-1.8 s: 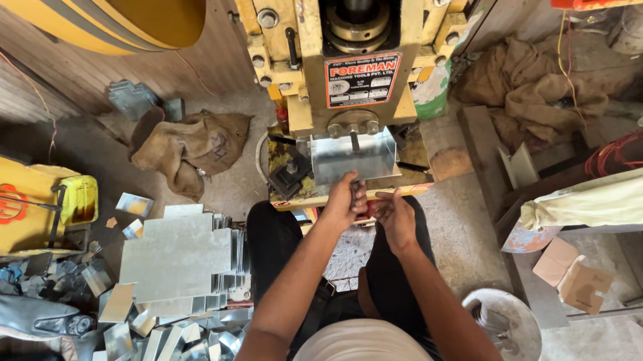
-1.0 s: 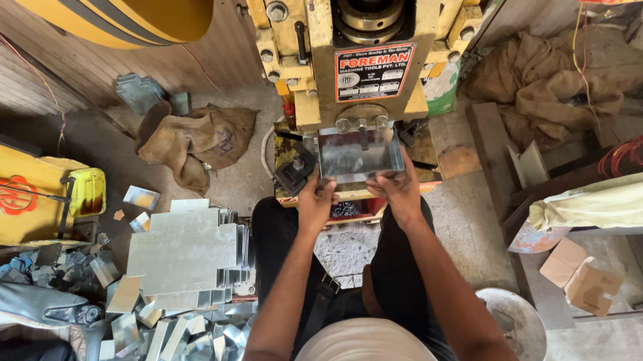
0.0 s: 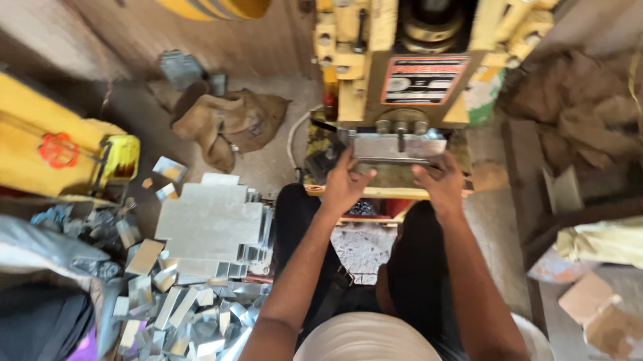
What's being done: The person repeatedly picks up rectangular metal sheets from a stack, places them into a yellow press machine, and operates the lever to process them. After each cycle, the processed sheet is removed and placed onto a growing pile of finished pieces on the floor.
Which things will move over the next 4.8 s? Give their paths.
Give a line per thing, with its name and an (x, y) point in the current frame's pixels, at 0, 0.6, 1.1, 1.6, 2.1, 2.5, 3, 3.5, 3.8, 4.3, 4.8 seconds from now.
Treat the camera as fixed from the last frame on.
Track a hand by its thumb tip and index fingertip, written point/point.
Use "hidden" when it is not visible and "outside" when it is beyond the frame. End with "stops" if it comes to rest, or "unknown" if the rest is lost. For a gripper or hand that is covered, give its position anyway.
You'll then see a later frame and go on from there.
notched galvanized metal sheet: (398, 149) (352, 180) (150, 280) hidden hidden hidden hidden hidden hidden hidden hidden
notched galvanized metal sheet: (208, 226) (208, 226) (208, 226) (164, 257) (315, 211) (389, 182) (389, 168) (393, 171) (420, 164) (405, 180) (390, 170)
left hand: (373, 175)/(352, 147) (342, 239)/(339, 227) (242, 199)/(224, 189) (143, 280)/(106, 307) (277, 210)/(251, 200) (350, 190)/(351, 188) (342, 181)/(353, 186) (327, 175)/(352, 178) (348, 186)/(369, 181) (365, 195)/(367, 187) (353, 201)/(358, 189)
right hand: (415, 168)/(430, 149) (393, 202)/(400, 191) (326, 222)/(319, 217) (375, 220)/(370, 217) (400, 236)/(393, 212) (428, 207)/(430, 188) (437, 188)/(436, 174) (449, 162)/(429, 162) (441, 197)/(445, 180) (462, 199)/(472, 184) (439, 206)/(440, 193)

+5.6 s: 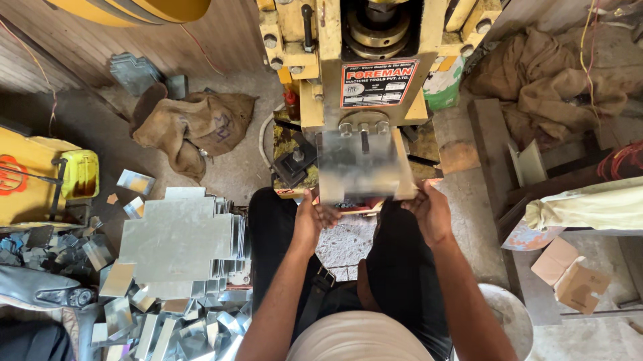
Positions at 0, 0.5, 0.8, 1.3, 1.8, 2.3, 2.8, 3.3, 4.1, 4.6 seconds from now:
notched galvanized metal sheet: (365, 166) (382, 166) (357, 162) (359, 160) (361, 147) (370, 175) (361, 145) (364, 144) (361, 186) (116, 341)
left hand: (303, 191)/(330, 193) (319, 189)/(342, 190) (332, 189)/(329, 180) (336, 209)/(344, 213) (358, 159)/(362, 176) (301, 175)/(335, 175) (336, 168)/(322, 148) (336, 167)/(316, 159) (332, 243)/(326, 225) (257, 213)/(258, 207)
right hand: (427, 182)/(407, 175) (415, 170)/(414, 160) (371, 195)/(366, 192) (371, 190)/(368, 192) (405, 184)/(395, 180) (404, 172)/(407, 155) (378, 168)/(402, 143) (380, 167)/(407, 147) (398, 188)/(406, 179) (289, 247)/(281, 243)

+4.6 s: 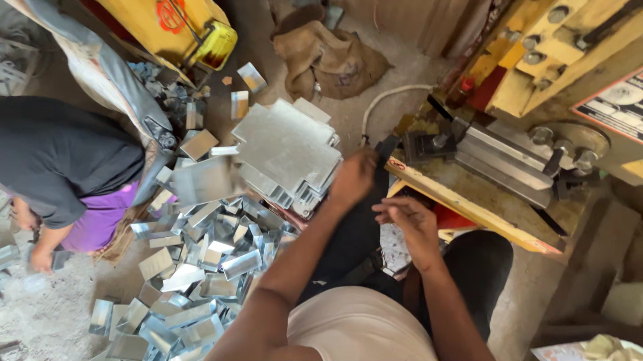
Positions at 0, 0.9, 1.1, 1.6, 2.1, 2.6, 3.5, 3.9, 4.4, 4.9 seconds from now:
notched galvanized metal sheet: (285, 145) (357, 143) (447, 214) (488, 206) (498, 202) (502, 195) (490, 206) (491, 195) (504, 186) (507, 187)
left hand: (369, 163)/(372, 158) (318, 151)/(313, 137) (414, 189)/(414, 175) (440, 203)/(433, 207) (444, 180)/(450, 194) (450, 176)/(464, 183) (440, 206)/(440, 208) (438, 189)/(444, 190) (440, 169)/(452, 196) (462, 203)/(463, 190)
right hand: (391, 211)/(384, 203) (457, 243)/(453, 230) (474, 272)/(476, 243) (523, 250)/(538, 238) (552, 247)/(536, 230) (561, 223)/(543, 212) (517, 255)/(537, 241) (531, 241)/(527, 229) (568, 222)/(538, 209) (501, 231)/(495, 222)

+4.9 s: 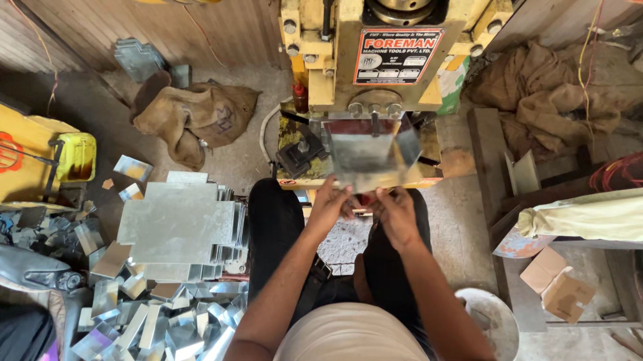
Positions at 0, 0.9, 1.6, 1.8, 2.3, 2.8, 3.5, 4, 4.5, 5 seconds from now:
notched galvanized metal sheet: (368, 153) (370, 144) (371, 168) (371, 151) (370, 143) (380, 140) (345, 179) (71, 313) hidden hidden
notched galvanized metal sheet: (178, 222) (178, 222) (178, 222) (178, 222) (178, 222) (178, 222) (178, 222) (178, 222) (188, 217) (166, 307)
left hand: (345, 186)/(343, 174) (366, 162)/(369, 170) (302, 168)/(337, 170) (350, 184)/(328, 162) (340, 165)/(329, 145) (356, 168)/(334, 140) (343, 242)/(347, 237) (212, 221)/(191, 213) (185, 234)/(151, 240) (166, 292)/(146, 303)
right hand: (383, 189)/(377, 185) (388, 183)/(375, 184) (400, 176)/(416, 150) (386, 182)/(414, 154) (397, 168)/(416, 149) (395, 164)/(414, 142) (386, 189)/(390, 178) (310, 223)/(303, 221) (306, 252)/(298, 249) (323, 280)/(318, 282)

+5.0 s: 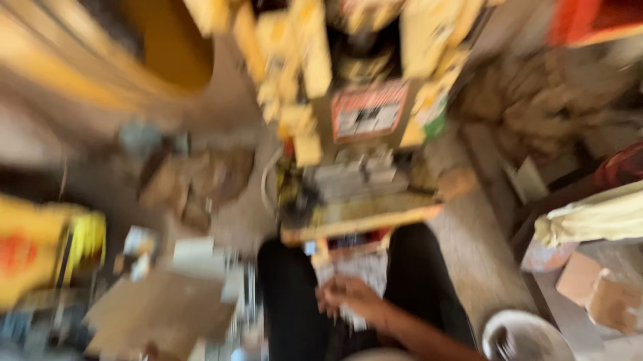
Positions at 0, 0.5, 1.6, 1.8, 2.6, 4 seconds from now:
notched galvanized metal sheet: (164, 316) (357, 222) (390, 180) (391, 179) (379, 187) (385, 172)
left hand: (165, 298)/(144, 309) (311, 220)/(302, 206) (321, 191)/(343, 192) (319, 190)/(347, 192) (344, 200)/(345, 191) (327, 190)/(355, 206)
right hand: (325, 293)/(320, 295) (392, 248)/(390, 225) (454, 191)/(427, 185) (451, 176)/(422, 176) (438, 204)/(439, 191) (437, 173)/(419, 169)

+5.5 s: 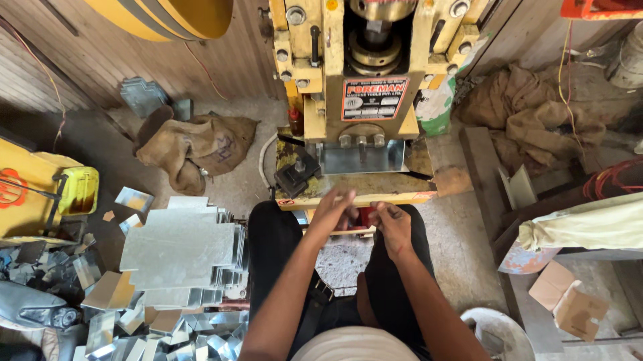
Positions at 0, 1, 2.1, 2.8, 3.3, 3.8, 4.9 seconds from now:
notched galvanized metal sheet: (362, 157) (364, 169) (367, 160) (351, 199) (183, 286) hidden hidden
left hand: (350, 193)/(353, 196) (351, 211)/(324, 182) (338, 185)/(316, 168) (297, 228)/(311, 229) (199, 310)/(217, 303) (211, 243)/(199, 230) (246, 214)/(233, 197)
right hand: (380, 203)/(372, 205) (378, 191)/(406, 172) (382, 183)/(409, 164) (390, 209)/(398, 193) (294, 273)/(286, 257) (315, 244)/(311, 240) (311, 247)/(306, 242)

